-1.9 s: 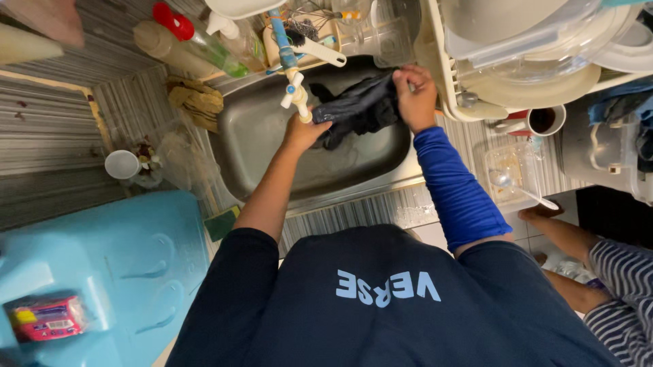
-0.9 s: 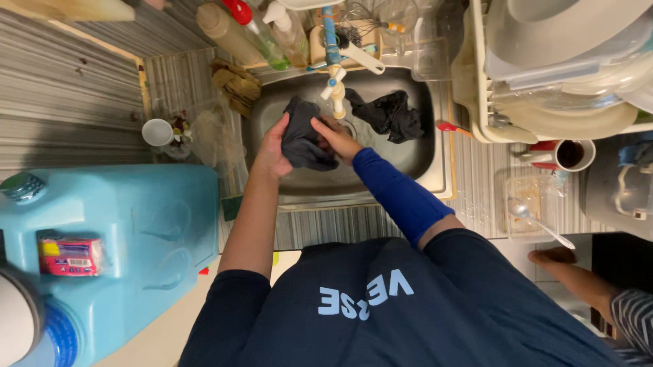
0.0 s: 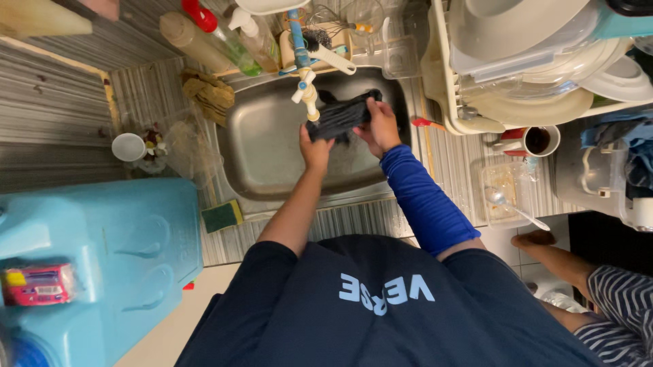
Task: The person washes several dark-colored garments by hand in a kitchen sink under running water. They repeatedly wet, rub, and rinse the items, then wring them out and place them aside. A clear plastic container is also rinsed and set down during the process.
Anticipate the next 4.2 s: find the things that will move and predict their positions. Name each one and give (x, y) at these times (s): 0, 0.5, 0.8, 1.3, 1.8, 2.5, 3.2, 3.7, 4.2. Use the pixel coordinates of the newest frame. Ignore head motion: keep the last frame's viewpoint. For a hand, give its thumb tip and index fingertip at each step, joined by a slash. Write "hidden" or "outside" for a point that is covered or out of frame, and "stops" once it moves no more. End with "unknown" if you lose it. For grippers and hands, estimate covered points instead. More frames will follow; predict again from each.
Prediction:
dark gray garment: (342, 117) (315, 125) (312, 135) (356, 130) (350, 116) (355, 107) (354, 131) (338, 188) (397, 145)
black garment: (329, 99) (329, 99) (329, 99) (329, 99) (329, 99) (329, 99) (329, 99) (329, 99) (377, 104)
left hand: (326, 136)/(315, 119) (314, 139)/(312, 132) (298, 115)/(316, 118) (339, 107)/(354, 109) (355, 102)/(348, 106) (369, 100)/(358, 95) (371, 93)/(361, 132) (404, 171)/(360, 189) (392, 110)/(383, 100)
right hand: (368, 100)/(365, 104) (318, 102)/(321, 94) (305, 134)/(310, 130) (364, 165)/(359, 117) (340, 137)/(352, 118) (334, 134)/(335, 113) (333, 155)/(327, 130) (326, 210)/(319, 194) (386, 166)/(396, 146)

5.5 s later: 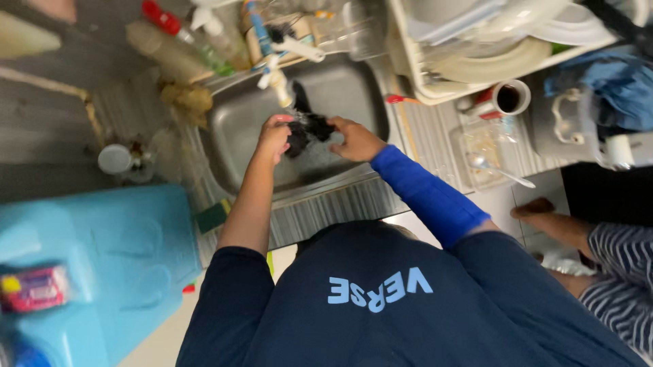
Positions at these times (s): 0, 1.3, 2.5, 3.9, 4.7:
black garment: (305, 128) (308, 104) (304, 126) (285, 138) (301, 166)
white faucet handle: (268, 71) (268, 71) (268, 71) (260, 88) (270, 162)
left hand: (288, 134)/(292, 121) (292, 111)/(296, 109) (293, 112)/(296, 112) (286, 134)/(301, 138) (322, 181)/(312, 164)
right hand: (330, 148)/(327, 121) (331, 83)/(320, 92) (302, 106)/(298, 111) (278, 113)/(279, 101) (314, 165)/(312, 155)

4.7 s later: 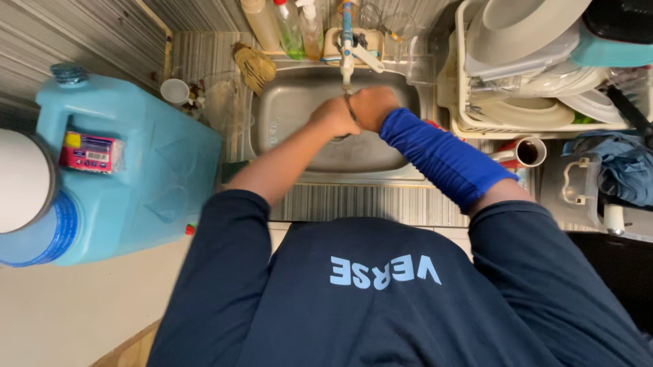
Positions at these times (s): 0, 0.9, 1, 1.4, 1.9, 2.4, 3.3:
black garment: (349, 106) (355, 114) (363, 121) (359, 110) (361, 115) (368, 119) (372, 110)
left hand: (359, 130)/(353, 116) (362, 110)/(360, 126) (371, 126)/(368, 137) (370, 136)/(360, 123) (359, 121)/(356, 114) (365, 139)/(355, 120) (364, 119)/(365, 94)
right hand: (357, 113)/(358, 105) (376, 145)/(353, 97) (373, 129)/(350, 94) (365, 101)/(360, 85) (373, 131)/(377, 125) (370, 145)/(370, 82) (375, 116)/(375, 101)

